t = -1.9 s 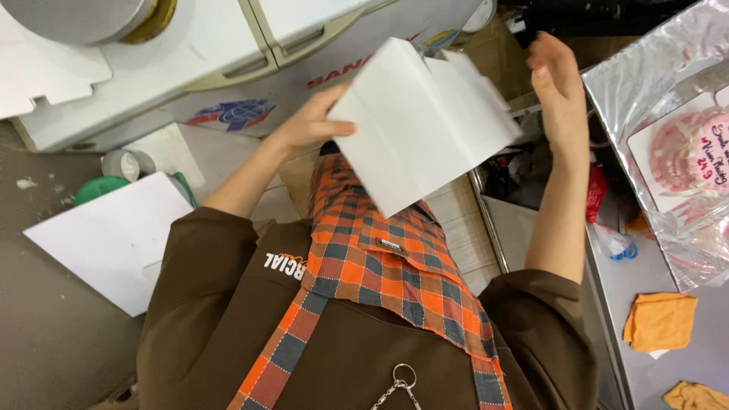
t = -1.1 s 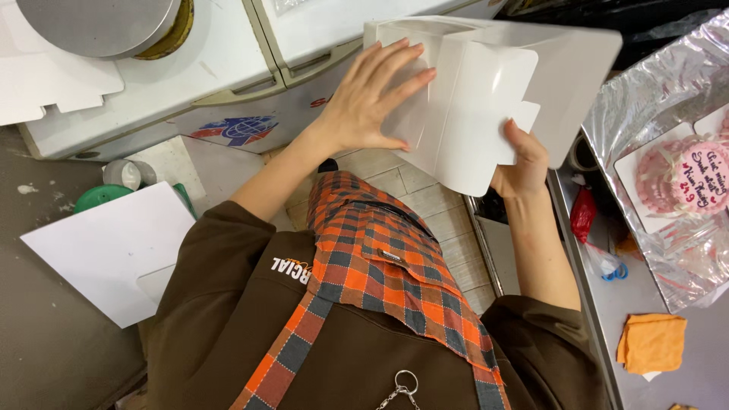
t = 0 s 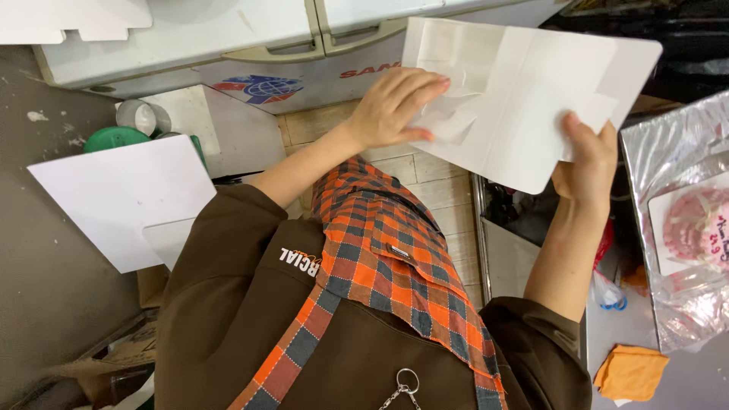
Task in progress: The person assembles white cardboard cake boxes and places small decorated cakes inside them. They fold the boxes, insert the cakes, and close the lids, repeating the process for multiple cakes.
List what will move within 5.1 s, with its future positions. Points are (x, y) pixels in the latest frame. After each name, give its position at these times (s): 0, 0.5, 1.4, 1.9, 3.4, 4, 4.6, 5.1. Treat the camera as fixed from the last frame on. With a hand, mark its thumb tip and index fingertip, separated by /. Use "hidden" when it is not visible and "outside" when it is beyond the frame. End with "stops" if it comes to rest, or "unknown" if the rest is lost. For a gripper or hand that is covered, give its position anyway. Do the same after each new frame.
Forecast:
small white cake box with handle: (518, 102) (455, 68) outside outside stops
round pink birthday cake on board: (700, 228) (700, 228) hidden hidden (651, 261) (628, 257) (588, 179) (607, 190)
left hand: (435, 138)/(443, 86) (364, 74)/(377, 30) unknown
right hand: (569, 118)/(568, 98) (565, 67)/(553, 43) outside (481, 108)/(475, 99) (597, 247)/(593, 240) (572, 252)/(583, 244) (536, 227)/(540, 208) (671, 324)/(674, 310)

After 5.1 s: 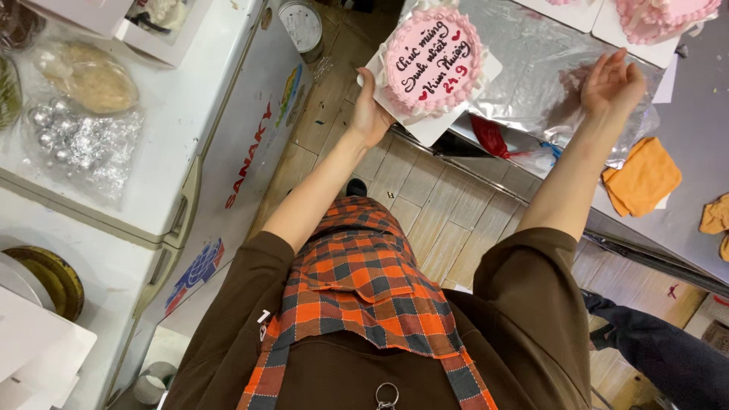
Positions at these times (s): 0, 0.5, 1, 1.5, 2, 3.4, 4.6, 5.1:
small white cake box with handle: (34, 347) (34, 347) (34, 347) (34, 347) (34, 347) (34, 347) (28, 338) (33, 327)
round pink birthday cake on board: (433, 61) (436, 57) (434, 57) (433, 56) (435, 55) (274, 92) (85, 397) (61, 362)
pink heart cake on board: (663, 14) (686, 16) (690, 22) (684, 36) (644, 83) (535, 57) hidden hidden
left hand: (360, 69)/(400, 64) (363, 66)/(401, 65) (361, 67)/(398, 65) (363, 66)/(398, 63) (366, 63)/(405, 63) (237, 142)/(268, 102) (3, 386)/outside unknown
right hand: (637, 56)/(626, 43) (625, 42)/(620, 43) (625, 52)/(622, 47) (628, 74)/(624, 76) (579, 128)/(573, 131) (349, 144)/(340, 126) (155, 301)/(162, 307) (138, 269)/(140, 273)

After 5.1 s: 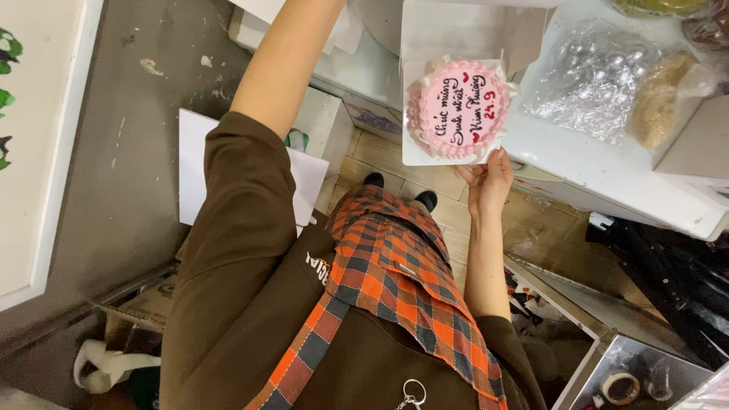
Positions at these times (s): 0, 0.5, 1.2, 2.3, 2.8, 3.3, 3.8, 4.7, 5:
small white cake box with handle: (455, 41) (464, 44) (460, 33) (470, 39) (482, 34) (470, 33) (473, 27) (491, 39) (491, 42)
round pink birthday cake on board: (460, 109) (454, 62) (439, 29) hidden hidden hidden hidden hidden hidden
right hand: (500, 149)/(486, 141) (499, 108)/(480, 102) (484, 66)/(479, 54) (517, 60)/(538, 21) (526, 27)/(541, 1) (514, 34)/outside (511, 38)/(535, 5) (485, 89)/(503, 66) (487, 89)/(502, 74)

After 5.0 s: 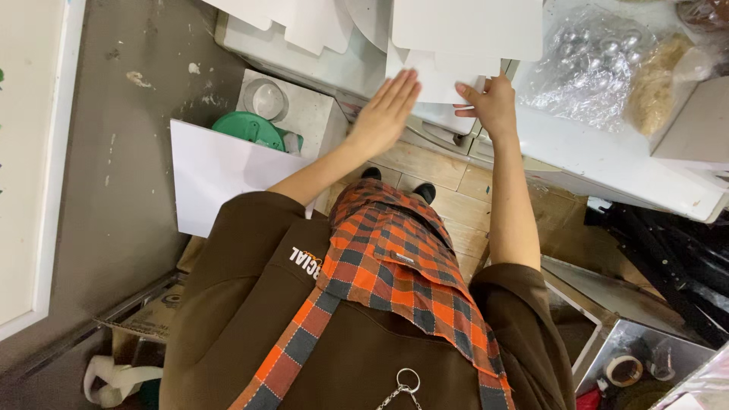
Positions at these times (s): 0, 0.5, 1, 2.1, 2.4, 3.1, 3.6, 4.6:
small white cake box with handle: (461, 36) (464, 41) (466, 37) (450, 24) (450, 24) outside outside outside
left hand: (398, 110)/(415, 80) (417, 75)/(387, 56) (305, 62)/(299, 55) (292, 74)/(299, 82) (343, 71)/(326, 36) (383, 12)/outside outside (376, 5)/outside
right hand: (458, 84)/(474, 68) (457, 86)/(478, 66) (460, 88)/(476, 75) (468, 110)/(488, 76) (448, 110)/(469, 68) (458, 38)/(463, 26) (466, 14)/(487, 3) (430, 15)/outside

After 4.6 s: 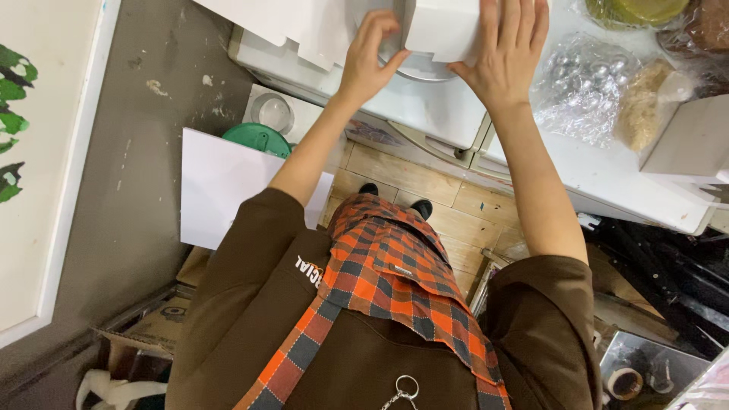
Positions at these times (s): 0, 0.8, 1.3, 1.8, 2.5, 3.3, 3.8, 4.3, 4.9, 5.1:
small white cake box with handle: (453, 27) (470, 28) (468, 23) (477, 23) outside outside outside stops
white windowed cake box blank: (285, 20) (285, 20) (285, 20) (285, 20) (285, 20) (298, 32) outside outside outside outside
left hand: (408, 52)/(400, 20) (429, 50)/(431, 21) (412, 50)/(401, 20) (438, 75)/outside (506, 73)/(488, 1) (266, 64)/(238, 71) (265, 26)/(245, 32) outside/(195, 6) outside outside
right hand: (460, 64)/outside (476, 67)/outside (498, 38)/(500, 5) (484, 45)/(483, 15) (566, 56)/outside (584, 20)/outside (548, 83)/(621, 58) (525, 113)/(577, 97) (497, 119)/(529, 101) (491, 121)/(518, 101)

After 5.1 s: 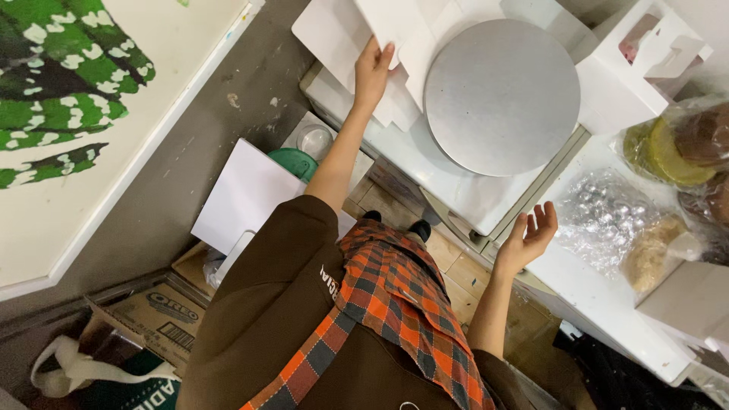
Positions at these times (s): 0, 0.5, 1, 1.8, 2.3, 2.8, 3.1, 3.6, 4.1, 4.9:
white windowed cake box blank: (410, 28) (418, 78) (560, 289) outside outside outside outside outside outside outside
left hand: (388, 43)/(383, 29) (341, 94)/(338, 65) (505, 245)/(519, 236) outside outside outside outside outside outside outside
right hand: (525, 215)/(551, 206) (534, 238)/(552, 226) (600, 338)/(625, 332) outside outside outside outside outside outside outside

